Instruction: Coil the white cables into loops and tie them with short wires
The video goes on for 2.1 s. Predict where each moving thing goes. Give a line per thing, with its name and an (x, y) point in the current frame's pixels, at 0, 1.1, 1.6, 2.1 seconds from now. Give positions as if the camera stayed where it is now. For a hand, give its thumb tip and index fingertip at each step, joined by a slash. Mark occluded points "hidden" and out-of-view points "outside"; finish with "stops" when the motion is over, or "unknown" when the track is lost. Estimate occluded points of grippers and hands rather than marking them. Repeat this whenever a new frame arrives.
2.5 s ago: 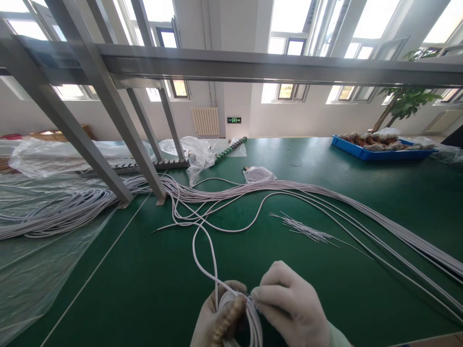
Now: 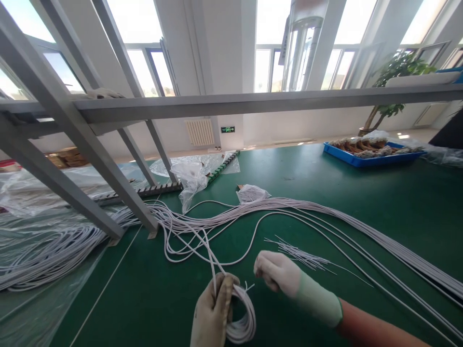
coiled white cable: (240, 314) (246, 329) (250, 316) (252, 325)
short white tie wire: (247, 287) (250, 301) hidden hidden
left hand: (232, 273)/(237, 287) (237, 279)/(241, 296) (248, 286)/(249, 294) (241, 279)/(246, 295)
right hand: (255, 263)/(255, 282) (266, 268)/(260, 268) (255, 295)/(265, 307) (252, 304)/(259, 309)

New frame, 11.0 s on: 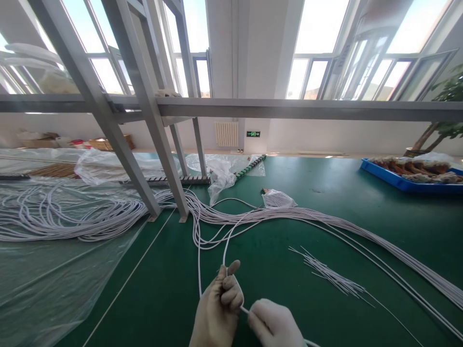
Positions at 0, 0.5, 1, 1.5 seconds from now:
long white cable: (237, 299) (244, 304) (221, 305) (225, 288)
left hand: (219, 272)/(234, 264) (251, 288)/(253, 295) (221, 273)/(234, 282) (217, 268)/(227, 266)
right hand: (249, 314)/(251, 332) (249, 274)/(252, 287) (255, 284)/(261, 301) (240, 327)/outside

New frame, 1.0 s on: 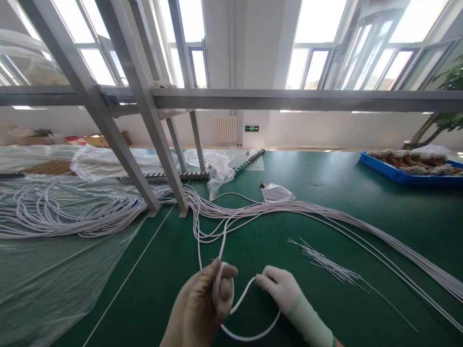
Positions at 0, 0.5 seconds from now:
long white cable: (223, 294) (226, 279)
left hand: (221, 264)/(235, 272) (218, 260)/(228, 258)
right hand: (255, 275)/(261, 290) (240, 314)/(241, 336)

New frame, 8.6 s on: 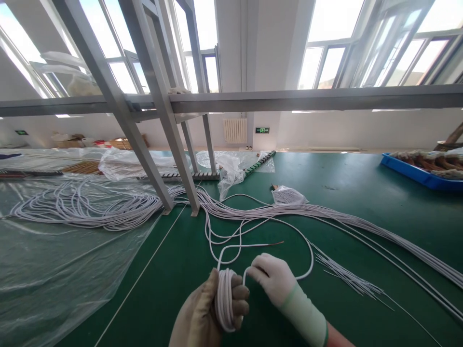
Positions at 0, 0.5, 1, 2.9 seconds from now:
long white cable: (226, 299) (233, 280) (231, 290) (265, 313)
right hand: (251, 268)/(254, 278) (234, 298)/(234, 294) (254, 302)/(252, 312) (268, 305)/(263, 310)

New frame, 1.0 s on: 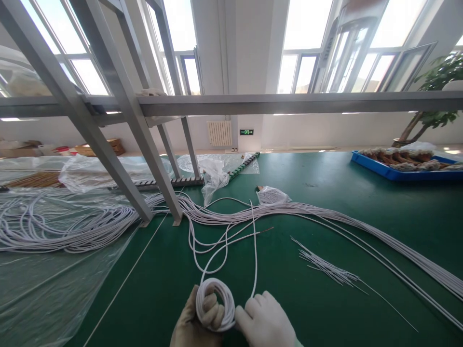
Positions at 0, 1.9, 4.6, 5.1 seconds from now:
long white cable: (216, 304) (252, 322) (260, 343) (262, 342)
short white tie wire: hidden hidden (265, 314) outside
left hand: (208, 293)/(206, 279) (250, 303)/(246, 305) (245, 292)/(249, 303) (248, 300)/(247, 298)
right hand: (241, 311)/(240, 323) (256, 312)/(251, 318) (282, 313)/(273, 313) (270, 329)/(254, 311)

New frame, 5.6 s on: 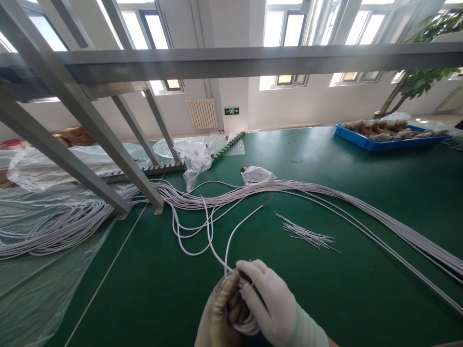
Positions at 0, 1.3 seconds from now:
right hand: (244, 286)/(234, 265) (249, 299)/(241, 296)

